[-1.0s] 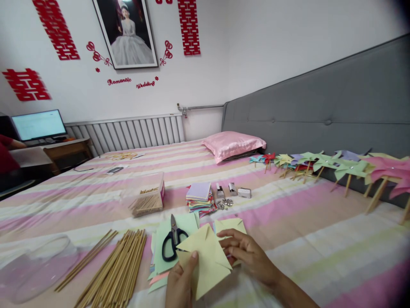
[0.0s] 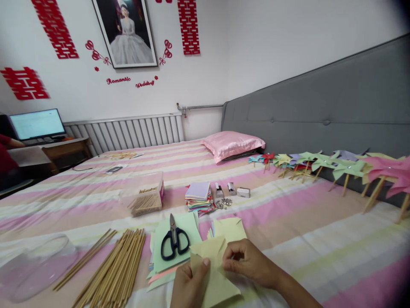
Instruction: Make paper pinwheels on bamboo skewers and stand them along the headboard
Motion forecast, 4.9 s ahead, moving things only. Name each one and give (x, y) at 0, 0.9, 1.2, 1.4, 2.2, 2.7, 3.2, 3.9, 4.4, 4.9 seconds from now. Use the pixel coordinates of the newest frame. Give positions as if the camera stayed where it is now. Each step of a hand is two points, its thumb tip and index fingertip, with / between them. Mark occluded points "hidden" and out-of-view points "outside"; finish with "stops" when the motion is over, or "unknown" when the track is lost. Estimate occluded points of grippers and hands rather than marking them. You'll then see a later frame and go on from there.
pale yellow pinwheel paper: (213, 272) (216, 272) (216, 269) (214, 265) (206, 261) (196, 259) (200, 257) (203, 257) (204, 257) (208, 258)
left hand: (210, 259)/(215, 268) (218, 264)/(222, 265) (217, 263)/(219, 262) (215, 260)/(217, 259) (207, 256)/(206, 254) (198, 252)/(196, 245) (202, 255)/(201, 256) (208, 256)/(204, 255) (206, 254)/(203, 255) (209, 256)/(208, 252)
right hand: (222, 266)/(223, 270) (224, 265)/(224, 271) (223, 266)/(223, 258) (221, 264)/(218, 241) (223, 253)/(222, 226) (220, 271)/(208, 268) (212, 265)/(214, 269) (213, 255)/(217, 262) (212, 260)/(217, 258) (212, 254)/(213, 258)

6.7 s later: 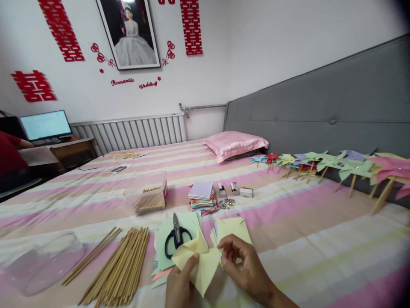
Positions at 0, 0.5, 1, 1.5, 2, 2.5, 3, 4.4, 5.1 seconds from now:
pale yellow pinwheel paper: (200, 258) (200, 258) (201, 256) (204, 256) (205, 255) (206, 255) (211, 258) (216, 267) (215, 268)
left hand: (201, 252)/(199, 245) (201, 251)/(201, 247) (205, 254)/(205, 256) (208, 255)/(207, 257) (210, 256)/(208, 258) (210, 255)/(207, 256) (216, 257)/(215, 258) (214, 262)/(213, 267) (215, 264)/(213, 270)
right hand: (223, 261)/(219, 251) (210, 280)/(207, 277) (211, 262)/(212, 268) (214, 255)/(217, 264) (215, 255)/(216, 264) (214, 257)/(221, 263) (217, 253)/(223, 234) (219, 265)/(219, 232) (220, 249)/(221, 231)

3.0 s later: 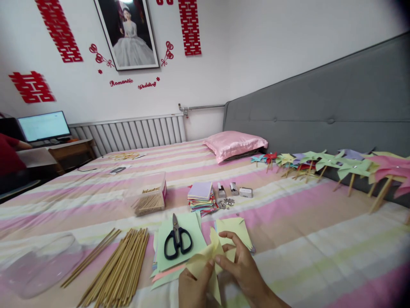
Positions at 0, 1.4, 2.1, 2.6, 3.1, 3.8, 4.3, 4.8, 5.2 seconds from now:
pale yellow pinwheel paper: (211, 258) (215, 268) (215, 269) (199, 260) (199, 259) (203, 253) (206, 252) (207, 251) (205, 256)
left hand: (216, 258)/(214, 258) (213, 263)/(213, 268) (214, 264)/(212, 271) (201, 255)/(199, 253) (201, 256)/(197, 257) (206, 255)/(203, 263) (208, 256)/(205, 267) (209, 257)/(207, 265) (205, 257)/(205, 263)
right hand: (217, 254)/(222, 235) (218, 265)/(218, 232) (219, 249)/(220, 232) (222, 269)/(215, 265) (208, 285)/(203, 282) (211, 258)/(213, 266) (211, 256)/(215, 264) (212, 258)/(213, 266) (217, 251)/(223, 249)

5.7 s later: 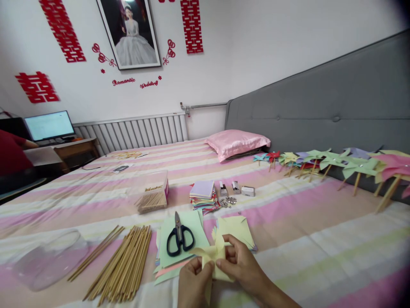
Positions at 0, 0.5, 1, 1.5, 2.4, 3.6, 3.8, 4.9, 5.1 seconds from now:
pale yellow pinwheel paper: (213, 258) (213, 259) (213, 261) (214, 260) (213, 260) (213, 257) (211, 256) (207, 253) (207, 253)
left hand: (217, 260)/(215, 267) (201, 249)/(198, 257) (206, 252)/(205, 255) (208, 253)/(207, 255) (209, 254)/(207, 264) (213, 258)/(215, 262) (209, 257)/(211, 259) (201, 253)/(203, 256) (203, 253)/(204, 255)
right hand: (215, 261)/(217, 244) (217, 255)/(218, 243) (214, 262)/(217, 246) (215, 261)/(216, 246) (215, 260)/(216, 243) (212, 261)/(216, 246) (215, 262)/(215, 240) (255, 217)/(251, 219) (258, 220)/(254, 222)

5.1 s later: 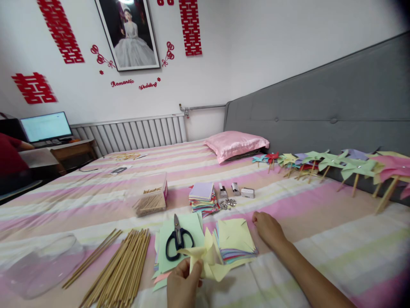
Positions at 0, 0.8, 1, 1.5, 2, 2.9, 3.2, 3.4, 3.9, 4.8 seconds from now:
left hand: (203, 258)/(204, 260) (206, 258)/(206, 261) (206, 257)/(207, 261) (205, 259)/(207, 260) (205, 259)/(206, 260) (211, 261)/(212, 265) (211, 261)/(212, 263) (212, 261)/(214, 262) (214, 261)/(214, 267) (216, 263)/(217, 266)
right hand: (259, 222)/(255, 224) (257, 225)/(259, 233) (260, 225)/(256, 228) (261, 226)/(257, 228) (263, 229)/(261, 233) (217, 266)/(213, 270) (216, 267)/(212, 270) (216, 265)/(212, 269) (217, 264)/(221, 270) (224, 263)/(216, 259)

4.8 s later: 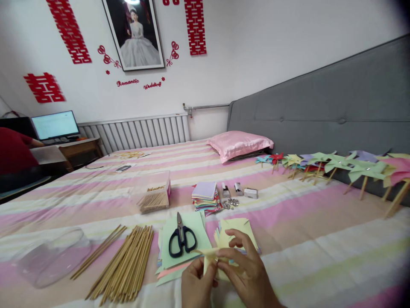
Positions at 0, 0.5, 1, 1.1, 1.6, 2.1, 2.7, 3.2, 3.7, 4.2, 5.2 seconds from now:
right hand: (226, 260)/(219, 257) (223, 260)/(219, 263) (223, 260)/(219, 263) (223, 260)/(219, 264) (223, 262)/(220, 266) (224, 262)/(223, 266) (221, 260)/(223, 242) (219, 260)/(220, 264) (221, 260)/(219, 263) (222, 259)/(218, 262) (222, 257)/(217, 258)

